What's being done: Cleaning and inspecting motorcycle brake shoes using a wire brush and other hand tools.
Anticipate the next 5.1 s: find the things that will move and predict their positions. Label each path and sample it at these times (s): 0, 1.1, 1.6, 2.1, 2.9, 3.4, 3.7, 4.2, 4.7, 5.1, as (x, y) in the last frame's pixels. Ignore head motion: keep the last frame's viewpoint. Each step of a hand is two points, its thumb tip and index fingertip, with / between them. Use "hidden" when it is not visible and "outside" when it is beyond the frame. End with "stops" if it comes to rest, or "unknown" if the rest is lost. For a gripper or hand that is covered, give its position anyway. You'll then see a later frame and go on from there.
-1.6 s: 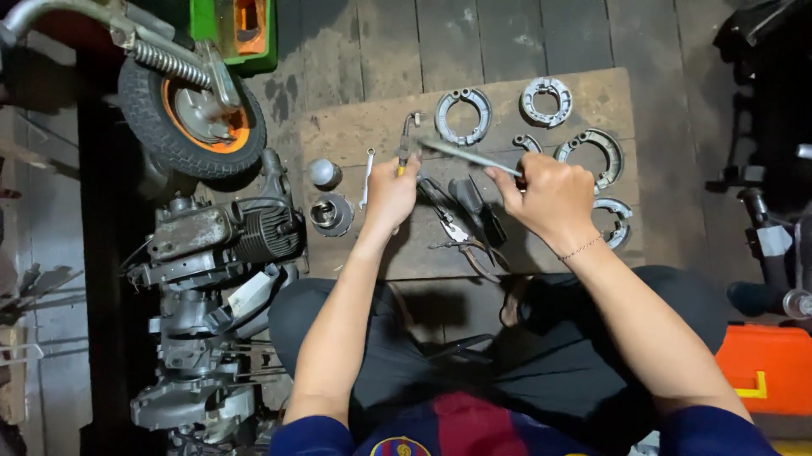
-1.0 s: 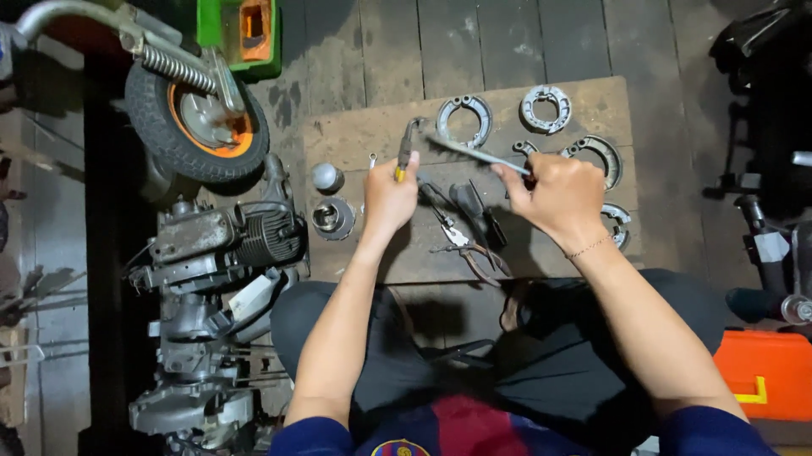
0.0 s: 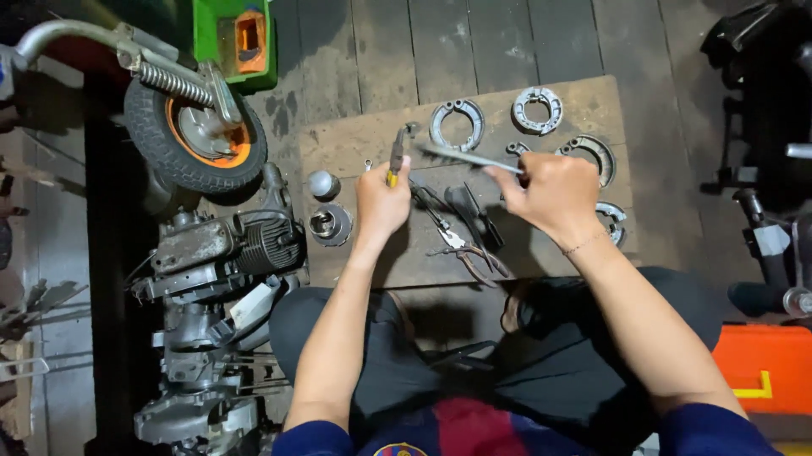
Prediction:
wire brush with red handle: (486, 162) (493, 158) (522, 125) (540, 125) (565, 114) (550, 116) (544, 119) (531, 124) (534, 123) (529, 127)
yellow-handled pliers: (393, 174) (394, 175) (401, 176) (443, 202) (439, 199) (438, 207) stops
small metal bolt: (411, 128) (412, 129) (415, 128) (470, 164) (490, 158) (486, 169) (486, 174) (486, 181) stops
left hand: (400, 161)/(401, 191) (402, 162)/(400, 193) (418, 172)/(410, 202) (460, 200)/(450, 225) (455, 198)/(452, 207) (441, 201)/(435, 199) (439, 201)/(435, 199) (440, 202)/(436, 201) (441, 209)/(432, 208) (448, 213)/(438, 210)
right hand: (491, 170)/(531, 183) (497, 163)/(540, 181) (527, 140)/(544, 180) (479, 178)/(516, 189) (493, 153)/(527, 166) (491, 169)/(527, 178) (493, 173)/(526, 180) (491, 184)/(523, 185) stops

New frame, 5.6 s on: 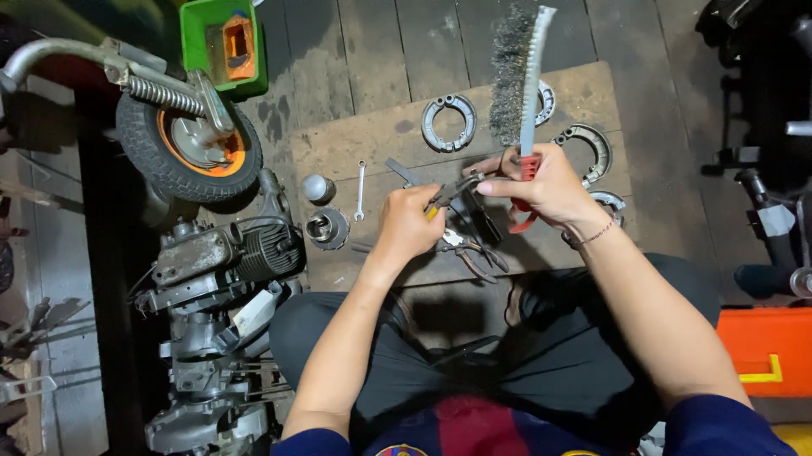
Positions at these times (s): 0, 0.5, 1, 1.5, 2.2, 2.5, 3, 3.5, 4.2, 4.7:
wire brush with red handle: (528, 114) (531, 112) (531, 112) (528, 114) (493, 126) (469, 155) (474, 139) (471, 140) (477, 133) (477, 155)
yellow-handled pliers: (434, 210) (436, 211) (435, 211) (438, 211) (411, 197) (403, 195) (390, 186) (397, 190) (402, 193) (410, 196)
small metal bolt: (476, 179) (472, 176) (471, 175) (471, 172) (418, 140) (406, 134) (393, 124) (402, 130) (411, 133) (421, 133)
left hand: (442, 210)/(440, 209) (442, 212)/(441, 223) (444, 210)/(443, 222) (450, 208)/(444, 226) (434, 171)/(411, 203) (422, 169)/(399, 199) (417, 166)/(393, 198) (421, 168)/(396, 198) (430, 175)/(402, 202) (433, 175)/(405, 202)
right hand: (481, 187)/(522, 187) (473, 186)/(517, 188) (475, 184)/(519, 186) (477, 185)/(518, 186) (493, 154)/(523, 180) (480, 161)/(517, 174) (490, 153)/(517, 171) (481, 156)/(509, 171) (488, 155)/(514, 173) (487, 159)/(520, 174)

